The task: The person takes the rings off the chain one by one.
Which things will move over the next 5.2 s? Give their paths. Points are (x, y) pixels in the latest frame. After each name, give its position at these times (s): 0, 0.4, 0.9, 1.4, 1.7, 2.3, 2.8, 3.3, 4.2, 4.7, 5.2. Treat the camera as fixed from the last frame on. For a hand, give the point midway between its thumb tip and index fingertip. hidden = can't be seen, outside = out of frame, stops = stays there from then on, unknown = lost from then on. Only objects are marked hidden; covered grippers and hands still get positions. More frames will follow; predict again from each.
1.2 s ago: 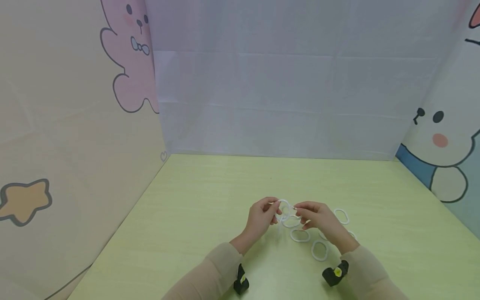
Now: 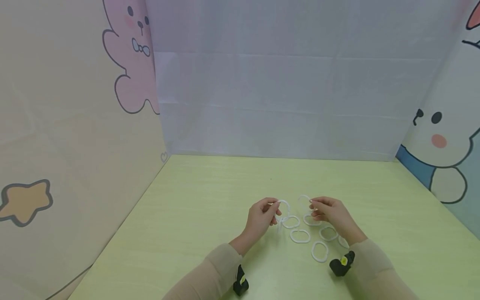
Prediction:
right hand: (310, 202) (313, 200) (315, 201) (315, 201) (316, 203) (317, 204) (320, 204) (318, 202) (307, 199) (297, 200) (290, 203)

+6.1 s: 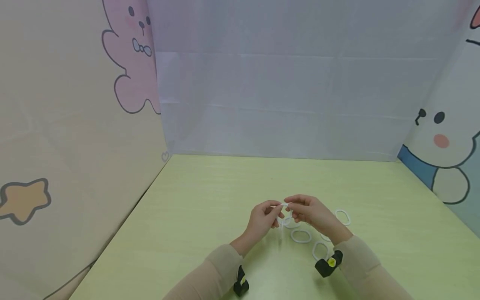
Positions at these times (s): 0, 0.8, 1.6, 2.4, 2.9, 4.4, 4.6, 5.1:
white plastic ring: (282, 226) (278, 227) (282, 222) (281, 219) (280, 217) (278, 217) stops
left hand: (282, 207) (280, 214) (280, 216) (277, 214) (275, 213) stops
right hand: (285, 204) (285, 206) (291, 203) (288, 209) (286, 209) (285, 213) stops

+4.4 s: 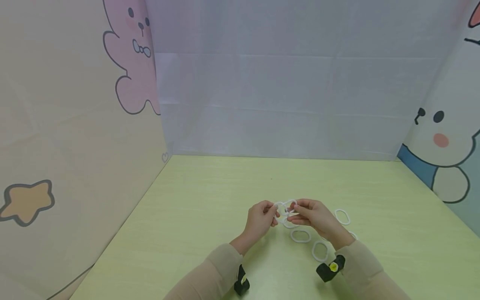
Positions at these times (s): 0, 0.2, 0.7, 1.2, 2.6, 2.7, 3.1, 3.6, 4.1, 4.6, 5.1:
white plastic ring: (290, 208) (290, 208) (291, 208) (292, 212) (295, 220) (295, 220) (297, 222) (294, 228) (291, 237) (289, 247) hidden
white plastic ring: (282, 212) (282, 213) (280, 214) (276, 215) (262, 224) (261, 224) (261, 227) (259, 229) (259, 229) (258, 230) hidden
left hand: (277, 209) (277, 209) (276, 209) (274, 210) (261, 218) (260, 219) (258, 222) (256, 225) stops
right hand: (290, 208) (290, 209) (292, 209) (293, 211) (296, 217) (297, 217) (297, 220) (297, 224) (295, 231) (289, 239) unknown

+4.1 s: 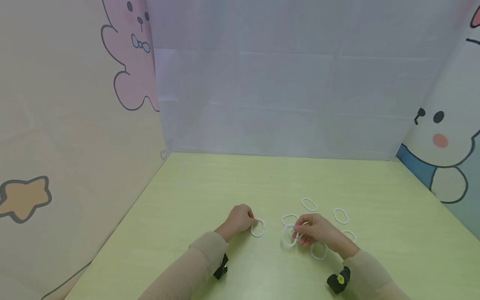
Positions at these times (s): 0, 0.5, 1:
white plastic ring: (289, 236) (287, 246) hidden

